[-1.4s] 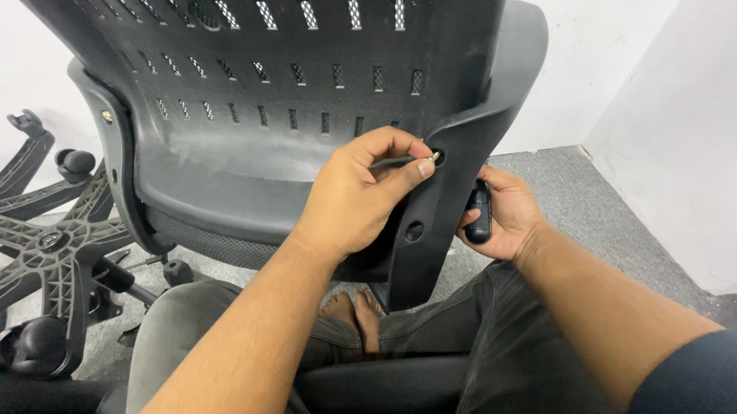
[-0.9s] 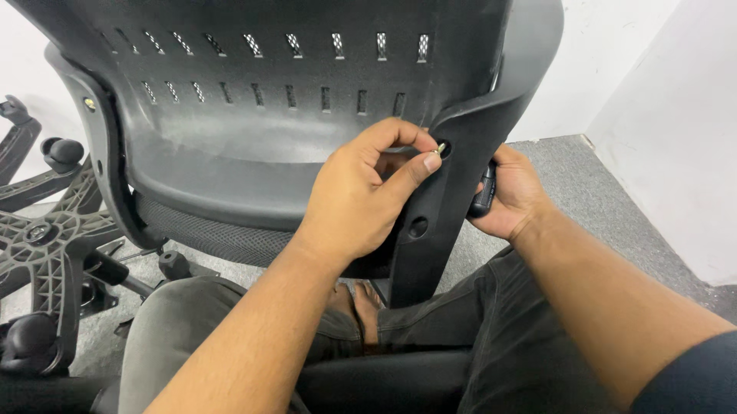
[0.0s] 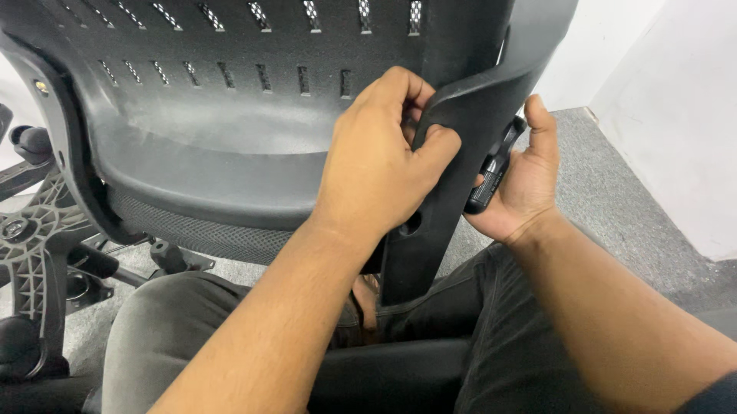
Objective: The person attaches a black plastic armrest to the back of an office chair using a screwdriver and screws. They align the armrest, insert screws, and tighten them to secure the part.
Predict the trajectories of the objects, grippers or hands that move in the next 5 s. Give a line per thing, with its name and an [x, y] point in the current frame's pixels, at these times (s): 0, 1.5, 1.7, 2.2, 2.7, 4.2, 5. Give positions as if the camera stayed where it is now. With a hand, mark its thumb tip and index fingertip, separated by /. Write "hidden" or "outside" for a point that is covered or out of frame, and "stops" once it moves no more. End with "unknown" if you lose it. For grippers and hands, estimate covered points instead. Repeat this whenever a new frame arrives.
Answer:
black-handled screwdriver: [499, 159] [491, 183] [484, 185] [484, 179] [486, 180] [532, 148] [531, 153]
brass screw: hidden hidden hidden hidden hidden [466, 170] [510, 181]
black plastic armrest: [470, 132] [466, 130] [467, 132] [463, 130] [464, 127] [473, 124] [481, 120]
left hand: [441, 131]/[429, 112] [438, 133]/[438, 120] [437, 132]/[437, 122] [434, 131]/[433, 115] [432, 131]/[432, 113] [435, 149]/[432, 139] [453, 152]/[458, 132]
right hand: [518, 107]/[451, 118] [478, 145]/[459, 154] [477, 149]/[458, 158] [473, 136]/[455, 143] [488, 130]/[460, 142] [483, 142]/[503, 155] [482, 141]/[507, 155]

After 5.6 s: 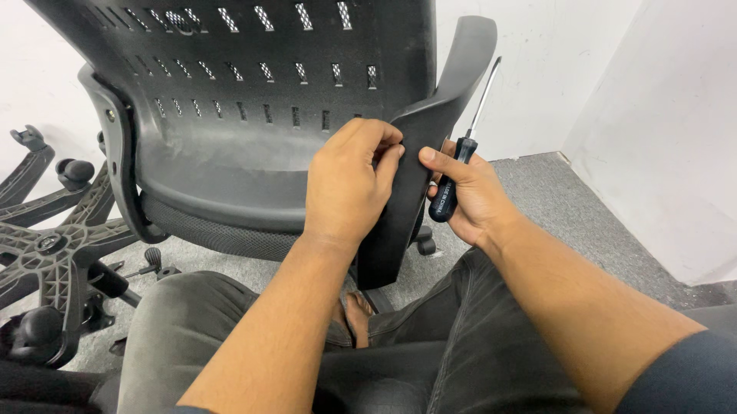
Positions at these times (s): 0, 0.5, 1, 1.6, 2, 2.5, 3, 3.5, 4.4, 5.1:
black-handled screwdriver: [462, 155] [461, 155] [462, 155] [465, 156] [474, 151] [483, 142] [498, 135] [522, 158] [527, 148] [523, 115]
brass screw: [397, 137] [398, 138] [397, 138] [397, 139] [397, 139] [397, 139] [397, 139] [397, 139] [397, 139] [474, 94]
black plastic armrest: [420, 136] [419, 135] [423, 134] [413, 142] [416, 143] [432, 135] [447, 128] [475, 114] stops
black office chair: [260, 115] [261, 113] [263, 112] [265, 115] [270, 114] [285, 112] [286, 111] [289, 106] stops
left hand: [399, 148]/[394, 140] [398, 144]/[388, 143] [398, 149]/[403, 141] [292, 199]/[259, 206] [261, 194]/[264, 218] [294, 187]/[289, 206] [308, 188]/[311, 204] [345, 186]/[339, 193] [360, 188]/[355, 200] [342, 183]/[361, 198]
right hand: [424, 150]/[443, 157] [424, 150]/[443, 158] [423, 149]/[446, 155] [427, 147]/[441, 155] [438, 140]/[441, 142] [452, 128]/[448, 134] [469, 120]/[472, 138] [526, 144]/[506, 154] [535, 154]/[528, 137] [534, 133]/[537, 123]

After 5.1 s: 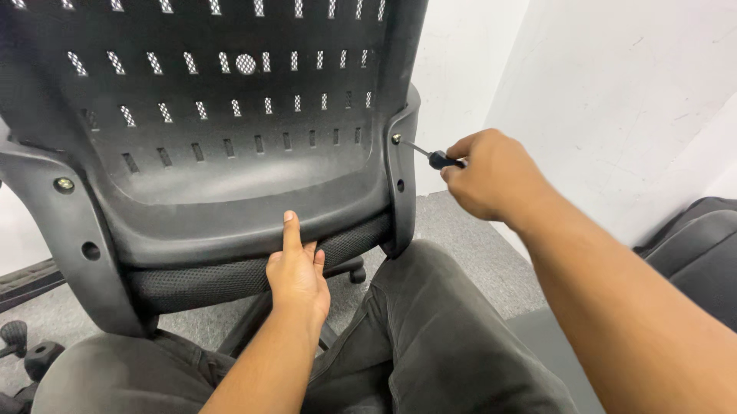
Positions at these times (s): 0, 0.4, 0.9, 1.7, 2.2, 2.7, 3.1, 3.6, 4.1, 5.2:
left hand: [287, 215]/[305, 231] [288, 216]/[309, 232] [300, 208]/[309, 228] [306, 212]/[310, 225] stops
right hand: [449, 174]/[450, 166] [434, 166]/[435, 172] [437, 168]/[437, 167] [454, 155]/[449, 168] [432, 168]/[446, 180] [443, 161]/[445, 174] [457, 151]/[450, 165] [448, 163]/[438, 178] [441, 170]/[444, 178] [443, 168]/[442, 182]

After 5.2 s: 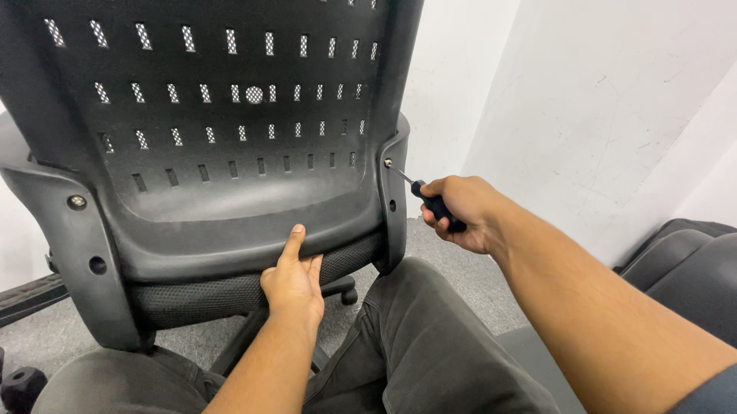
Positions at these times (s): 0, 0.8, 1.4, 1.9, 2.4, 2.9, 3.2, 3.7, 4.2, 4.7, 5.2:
black-handled screwdriver: [423, 192] [417, 181] [426, 185] [423, 182] [431, 187] [417, 186] [424, 188] [425, 180] [420, 178] [441, 182] [426, 183]
right hand: [428, 188]/[428, 200] [429, 182]/[424, 179] [429, 184]/[431, 190] [434, 181]/[428, 186] [433, 185]/[437, 194] [427, 195]/[421, 184] [438, 182]/[426, 182] [430, 176]/[431, 187] [429, 188]/[429, 178] [454, 179]/[449, 182] [433, 187]/[434, 188]

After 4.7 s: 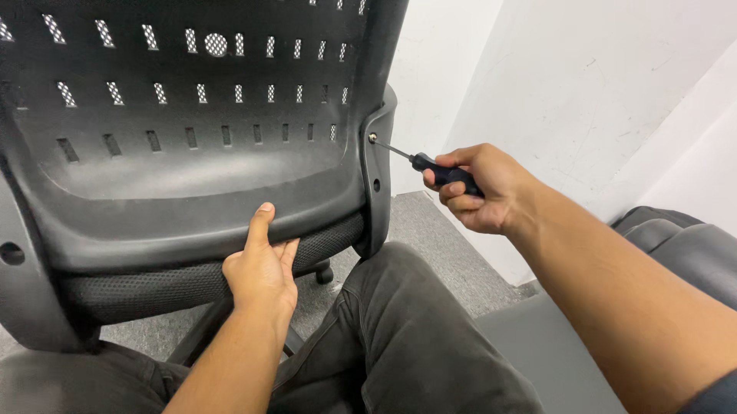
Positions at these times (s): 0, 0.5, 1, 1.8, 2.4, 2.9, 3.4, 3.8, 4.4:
black-handled screwdriver: [426, 164] [410, 165] [401, 163] [402, 161] [395, 160] [403, 164] [406, 153] [414, 155] [402, 166]
right hand: [440, 162]/[435, 165] [418, 170]/[418, 170] [408, 171]/[409, 160] [411, 170]/[414, 157] [403, 167]/[404, 163] [419, 162]/[408, 169] [413, 167]/[417, 159] [429, 143]/[423, 156] [411, 173]/[410, 174]

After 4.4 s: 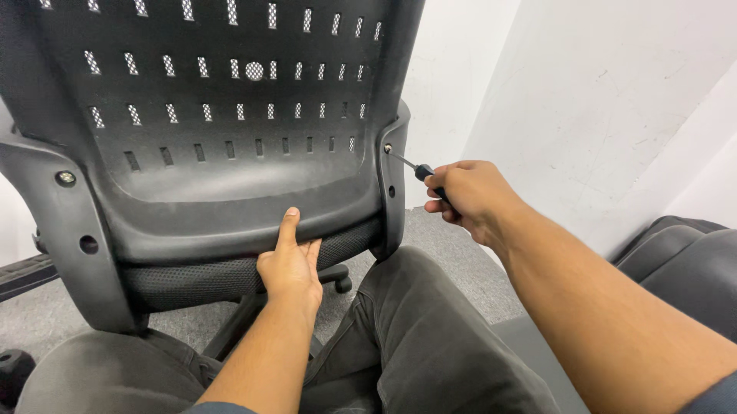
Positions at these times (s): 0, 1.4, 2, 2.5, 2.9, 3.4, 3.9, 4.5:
black-handled screwdriver: [425, 174] [425, 173] [425, 170] [420, 170] [412, 169] [419, 171] [406, 169] [414, 165]
right hand: [434, 180]/[432, 181] [437, 175]/[430, 186] [439, 163]/[431, 172] [426, 170]/[427, 176] [421, 174]/[420, 169] [434, 168]/[423, 177] [416, 175]/[413, 166] [420, 176]/[420, 165]

